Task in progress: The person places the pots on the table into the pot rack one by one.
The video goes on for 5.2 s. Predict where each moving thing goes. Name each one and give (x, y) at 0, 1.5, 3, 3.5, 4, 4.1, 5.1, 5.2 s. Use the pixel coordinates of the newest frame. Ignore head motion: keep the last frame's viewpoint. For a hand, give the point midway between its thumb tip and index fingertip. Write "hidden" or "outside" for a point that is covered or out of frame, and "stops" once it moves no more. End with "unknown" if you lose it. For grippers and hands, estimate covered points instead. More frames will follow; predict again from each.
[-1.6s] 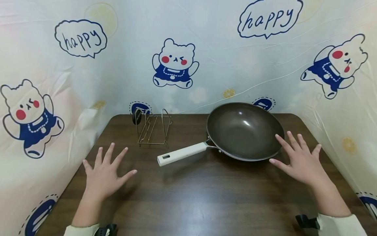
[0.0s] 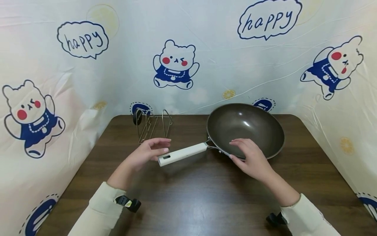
wok with white handle: (245, 131) (242, 130) (228, 102) (225, 101) (224, 101) (224, 100) (194, 92) (191, 91)
left hand: (164, 146) (177, 177) (187, 188) (189, 188) (189, 186) stops
right hand: (225, 151) (193, 160) (194, 161) (195, 161) (194, 159) (194, 159) (183, 157) (182, 157)

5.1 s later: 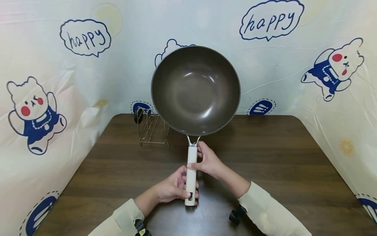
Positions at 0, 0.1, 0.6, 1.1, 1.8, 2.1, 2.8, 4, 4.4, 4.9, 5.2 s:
wok with white handle: (196, 91) (193, 90) (183, 87) (165, 83) (152, 76) (146, 77) (135, 80) (142, 91) (146, 95) (153, 103) (156, 105)
left hand: (186, 185) (187, 184) (184, 182) (180, 177) (164, 174) (157, 174) (152, 175) (155, 184) (158, 185) (161, 189) (162, 188)
right hand: (184, 156) (183, 156) (178, 155) (170, 153) (154, 149) (148, 150) (141, 151) (144, 161) (148, 164) (151, 167) (153, 168)

